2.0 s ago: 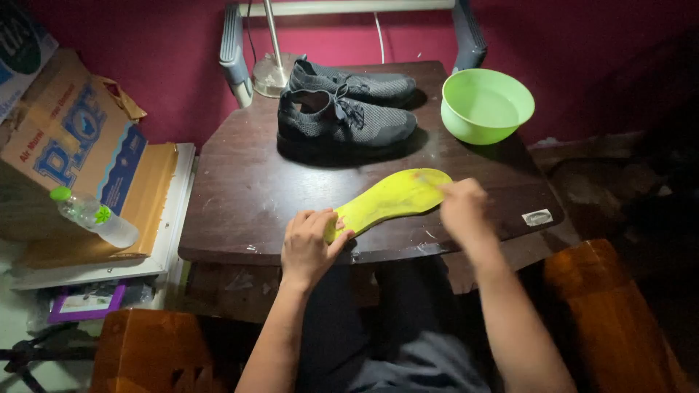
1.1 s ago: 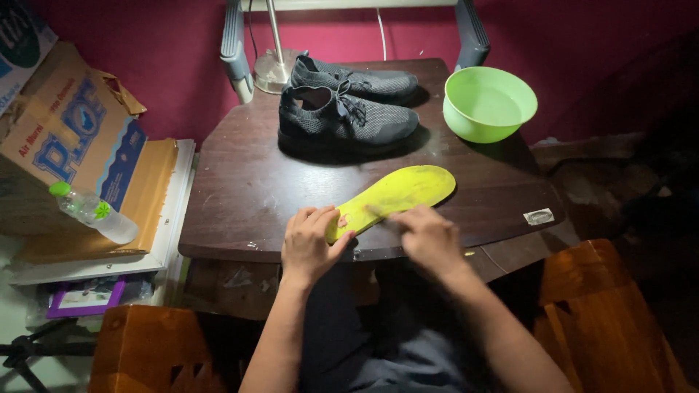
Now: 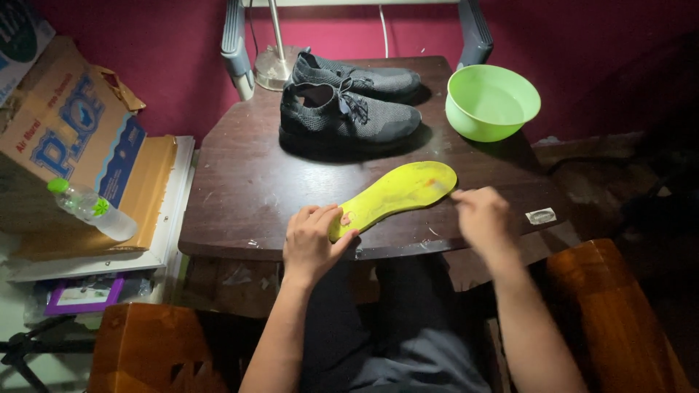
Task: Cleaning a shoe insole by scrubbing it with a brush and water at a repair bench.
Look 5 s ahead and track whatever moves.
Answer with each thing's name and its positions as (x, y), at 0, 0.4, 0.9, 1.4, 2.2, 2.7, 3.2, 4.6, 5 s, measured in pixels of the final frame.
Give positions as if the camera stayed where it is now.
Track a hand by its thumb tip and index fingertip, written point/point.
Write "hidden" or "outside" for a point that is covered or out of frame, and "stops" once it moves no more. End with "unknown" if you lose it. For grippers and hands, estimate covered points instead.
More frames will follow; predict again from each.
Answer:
yellow toothbrush: (449, 192) (407, 212) (446, 186) (472, 153) (428, 172) (361, 221) (374, 219) (405, 215) (469, 183)
left hand: (354, 233)/(342, 213) (354, 233)/(342, 213) (354, 233)/(343, 214) (354, 233)/(345, 211) (352, 231)/(341, 211) (351, 235)/(333, 199) (354, 229)/(348, 218) stops
right hand: (462, 205)/(454, 198) (430, 230)/(416, 219) (458, 194)/(449, 192) (478, 167)/(479, 150) (437, 181)/(429, 176) (384, 232)/(366, 224) (399, 244)/(379, 225) (426, 235)/(411, 217) (476, 199)/(466, 187)

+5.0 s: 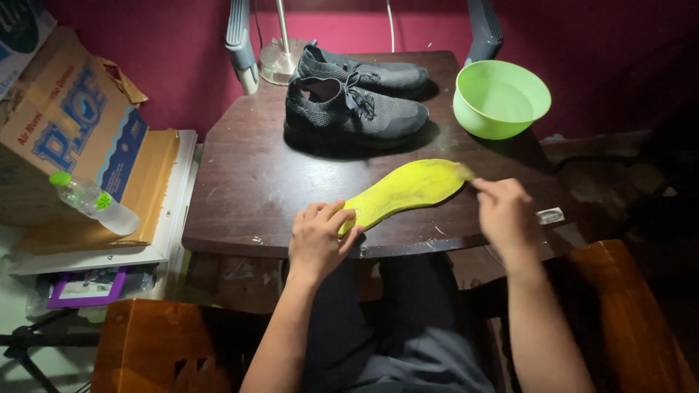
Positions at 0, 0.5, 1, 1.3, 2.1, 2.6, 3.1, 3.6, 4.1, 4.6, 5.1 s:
yellow toothbrush: (476, 182) (468, 185) (483, 176) (457, 186) (424, 192) (419, 192) (407, 194) (443, 182) (456, 176) (452, 177) (430, 191)
right hand: (483, 199)/(474, 186) (477, 198)/(469, 187) (494, 191)/(483, 179) (475, 201)/(461, 190) (438, 203)/(428, 196) (435, 203)/(423, 195) (426, 204)/(411, 195) (458, 192)/(450, 188) (471, 187)/(461, 182) (464, 185)/(452, 179) (448, 202)/(439, 193)

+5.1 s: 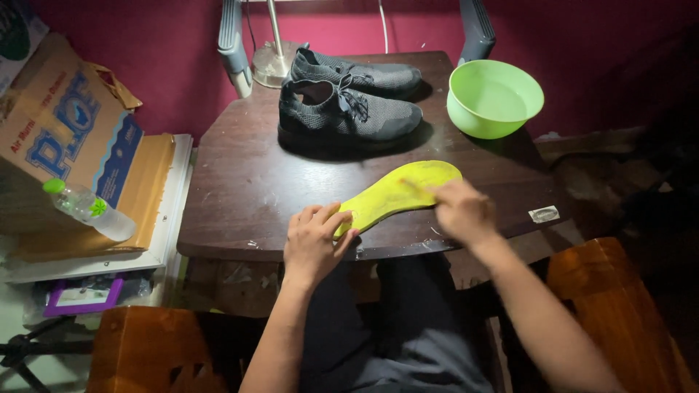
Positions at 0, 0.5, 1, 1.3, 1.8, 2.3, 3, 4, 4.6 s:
yellow toothbrush: (423, 192) (406, 212) (397, 212) (414, 194) (425, 195) (452, 191) (409, 212) (473, 189) (466, 184)
right hand: (441, 203)/(432, 194) (427, 228)/(410, 214) (423, 231)/(404, 213) (430, 211)/(415, 199) (438, 208)/(427, 201) (463, 207)/(453, 194) (424, 230)/(411, 215) (485, 205)/(472, 187) (477, 197)/(463, 183)

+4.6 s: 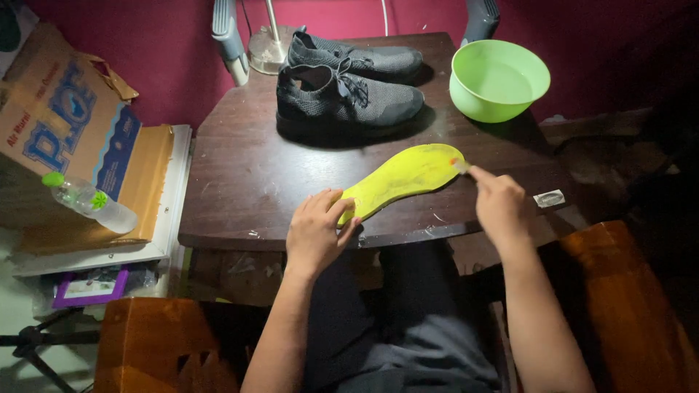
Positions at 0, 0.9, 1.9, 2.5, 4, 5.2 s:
yellow toothbrush: (470, 170) (400, 198) (411, 191) (373, 219) (403, 208) (385, 209)
right hand: (481, 183)/(467, 170) (422, 222)/(402, 201) (428, 205)/(405, 189) (395, 240)/(374, 221) (428, 225)/(405, 207) (404, 229)/(381, 209)

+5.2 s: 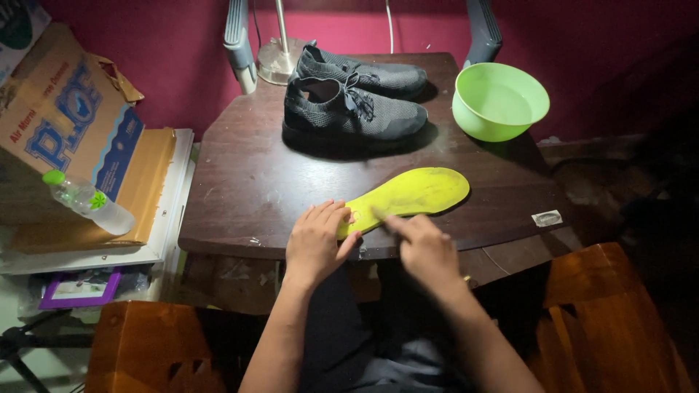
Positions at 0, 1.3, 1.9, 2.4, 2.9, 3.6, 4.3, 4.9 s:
yellow toothbrush: (388, 219) (368, 225) (500, 98) (520, 83) (471, 144) (374, 222) (442, 191) (449, 190)
right hand: (406, 241)/(384, 220) (396, 248)/(371, 228) (513, 105)/(501, 96) (532, 96)/(524, 81) (487, 161)/(475, 151) (390, 246)/(375, 225) (458, 205)/(442, 195) (459, 203)/(450, 194)

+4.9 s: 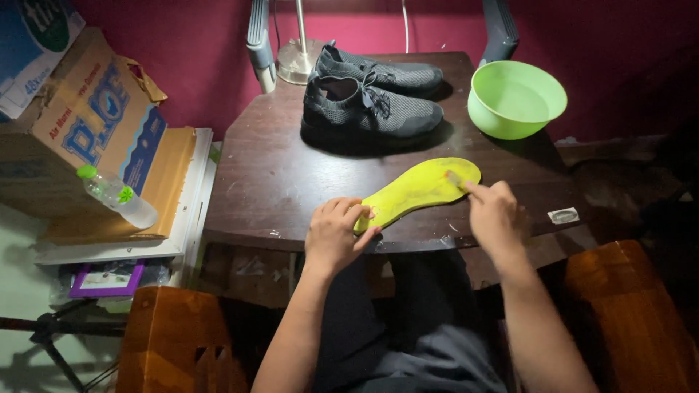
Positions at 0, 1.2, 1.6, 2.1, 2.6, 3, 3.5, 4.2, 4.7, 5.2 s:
yellow toothbrush: (464, 187) (388, 210) (343, 197) (354, 197) (329, 191) (323, 185) (349, 187) (337, 179) (342, 177) (348, 164)
left hand: (375, 229)/(366, 215) (368, 248)/(381, 211) (329, 232)/(337, 205) (338, 231)/(348, 201) (316, 229)/(323, 198) (309, 214)/(317, 189) (332, 217)/(343, 191) (325, 200)/(331, 184) (327, 196)/(336, 178) (332, 186)/(343, 167)
right hand: (474, 199)/(465, 190) (422, 223)/(427, 198) stops

